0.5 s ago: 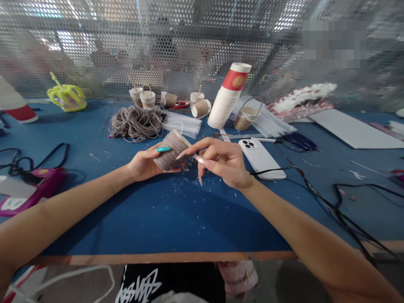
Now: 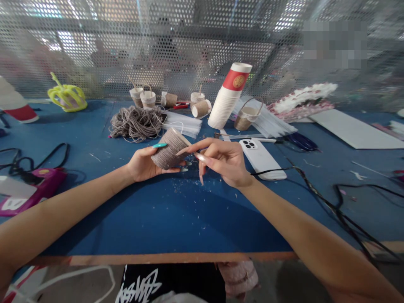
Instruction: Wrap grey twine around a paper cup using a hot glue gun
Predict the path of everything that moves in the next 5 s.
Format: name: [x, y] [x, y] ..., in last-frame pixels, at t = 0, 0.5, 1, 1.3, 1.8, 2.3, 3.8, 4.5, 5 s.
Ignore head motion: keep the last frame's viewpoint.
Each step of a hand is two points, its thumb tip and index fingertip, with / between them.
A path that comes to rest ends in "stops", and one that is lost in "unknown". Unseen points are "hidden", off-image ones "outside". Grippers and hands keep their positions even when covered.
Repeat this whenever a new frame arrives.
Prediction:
twine-wrapped paper cup: [170, 150] [169, 148] [168, 147] [167, 146] [168, 144] [170, 143] [174, 154] stops
grey twine strand: [192, 154] [192, 152] [194, 149] [195, 147] [195, 148] [203, 146] [189, 154] stops
left hand: [159, 147]/[179, 148] [157, 144]/[179, 148] [156, 140]/[179, 144] [154, 138]/[179, 143] [153, 136]/[179, 144] [171, 155]/[168, 137] [179, 170]/[176, 140] stops
right hand: [200, 158]/[205, 171] [199, 159]/[205, 171] [203, 155]/[207, 164] [202, 155]/[205, 161] [201, 154]/[206, 160] [211, 140]/[212, 129] [190, 151]/[191, 159] stops

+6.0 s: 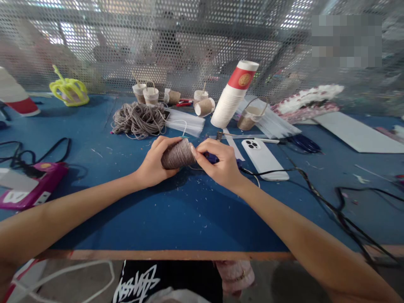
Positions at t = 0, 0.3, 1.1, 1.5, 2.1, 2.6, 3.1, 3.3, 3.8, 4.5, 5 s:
twine-wrapped paper cup: [178, 155] [178, 155] [183, 156] [183, 156] [178, 145] [180, 152] [177, 146] [177, 146] [175, 147] [165, 140] [165, 138]
grey twine strand: [193, 152] [192, 153] [195, 150] [196, 153] [195, 163] hidden hidden hidden [192, 158] [175, 173] [176, 167]
left hand: [176, 165]/[182, 140] [175, 165]/[181, 140] [174, 163]/[186, 143] [173, 162]/[186, 143] [176, 152]/[171, 132] [177, 162]/[185, 144] [182, 158]/[178, 139] [179, 159]/[175, 138] [172, 160]/[179, 137] [164, 146]/[165, 138] [162, 144]/[170, 137]
right hand: [194, 150]/[198, 160] [194, 153]/[195, 162] [196, 150]/[199, 161] [199, 150]/[199, 161] [218, 148]/[214, 144] [183, 169]/[199, 127] [183, 167]/[196, 137] [184, 167]/[193, 152] [194, 159]/[194, 157] [188, 195]/[186, 193] [198, 187]/[187, 179]

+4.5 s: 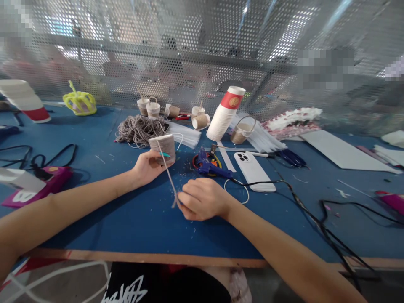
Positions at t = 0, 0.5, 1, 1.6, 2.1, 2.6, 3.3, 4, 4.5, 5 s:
twine-wrapped paper cup: [163, 150] [163, 148] [163, 148] [165, 148] [170, 154] [172, 156] [169, 153] [172, 156] stops
blue hot glue gun: [210, 167] [210, 167] [210, 167] [213, 167] [223, 148] [228, 142] [248, 128] hidden [208, 152] [210, 153]
left hand: [162, 155]/[163, 148] [160, 153]/[167, 147] [157, 154]/[165, 145] [160, 161]/[170, 138] [159, 161]/[176, 145] [168, 165]/[177, 148] [166, 164]/[175, 146] [168, 166]/[176, 151] [169, 166]/[176, 152] [181, 171]/[180, 154]
right hand: [181, 200]/[178, 198] [190, 193]/[180, 185] [260, 133]/[260, 135] [218, 177]/[213, 160] [213, 157]/[217, 152] [223, 136]/[223, 148] [228, 128]/[232, 138] [208, 158]/[214, 157] [199, 162]/[202, 160] [197, 161]/[205, 163]

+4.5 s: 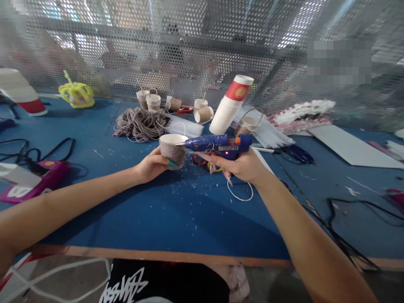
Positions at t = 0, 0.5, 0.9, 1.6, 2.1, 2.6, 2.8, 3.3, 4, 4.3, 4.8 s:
blue hot glue gun: [219, 145] [219, 146] [220, 146] [220, 146] [221, 145] [223, 144] [224, 144] stops
left hand: [170, 162]/[178, 147] [182, 167]/[181, 149] [181, 167]/[181, 150] [179, 166]/[180, 148] [177, 163]/[178, 146] [175, 162]/[179, 147] [172, 161]/[179, 148] [167, 161]/[177, 145] [160, 158]/[178, 140] stops
right hand: [202, 157]/[205, 156] [200, 156]/[208, 158] [200, 156]/[210, 160] [202, 156]/[212, 160] [202, 156]/[212, 158] [205, 155]/[214, 159] [207, 153]/[215, 158] [208, 154]/[215, 157] [209, 153]/[216, 155] [209, 154]/[216, 157] [209, 154]/[218, 159]

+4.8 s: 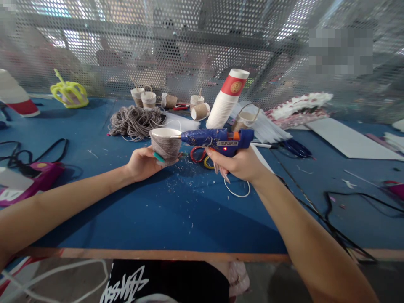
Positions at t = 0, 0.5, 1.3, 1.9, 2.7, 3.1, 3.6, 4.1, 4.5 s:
twine-wrapped paper cup: [166, 145] [165, 144] [163, 145] [161, 145] [168, 146] [172, 150] stops
blue hot glue gun: [219, 139] [219, 139] [220, 138] [221, 137] [211, 149] [216, 151] stops
left hand: [156, 155]/[174, 142] [153, 154]/[173, 142] [149, 152]/[173, 140] [148, 151]/[172, 141] [164, 157]/[173, 145] [172, 160]/[179, 147] [176, 161]/[174, 144] [176, 163]/[173, 144] [178, 165]/[173, 145]
right hand: [203, 150]/[213, 156] [204, 150]/[215, 154] [205, 150]/[216, 154] [206, 149]/[217, 153] [198, 156]/[206, 139] [190, 158]/[186, 155] [192, 149]/[193, 159] [183, 162]/[188, 170] [190, 149]/[204, 169]

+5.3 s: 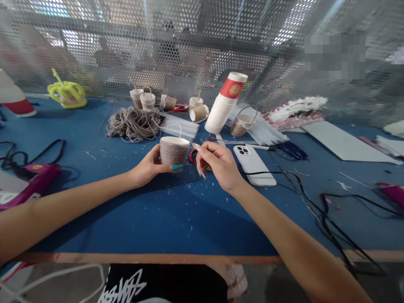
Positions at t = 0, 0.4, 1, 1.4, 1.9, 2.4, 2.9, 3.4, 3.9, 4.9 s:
left hand: [177, 168]/[174, 147] [178, 170]/[171, 147] [179, 171]/[170, 145] [179, 170]/[169, 145] [179, 171]/[170, 146] [176, 167]/[169, 145] [175, 165]/[171, 145] [176, 165]/[171, 144] [174, 162]/[171, 144] [170, 160]/[170, 145]
right hand: [193, 144]/[203, 160] [193, 145]/[201, 153] [193, 162]/[184, 145] [193, 162]/[184, 146] [192, 166]/[178, 146] [197, 156]/[189, 144] [200, 151]/[186, 146] [201, 152]/[184, 143] [201, 151]/[186, 143] [203, 150]/[189, 142]

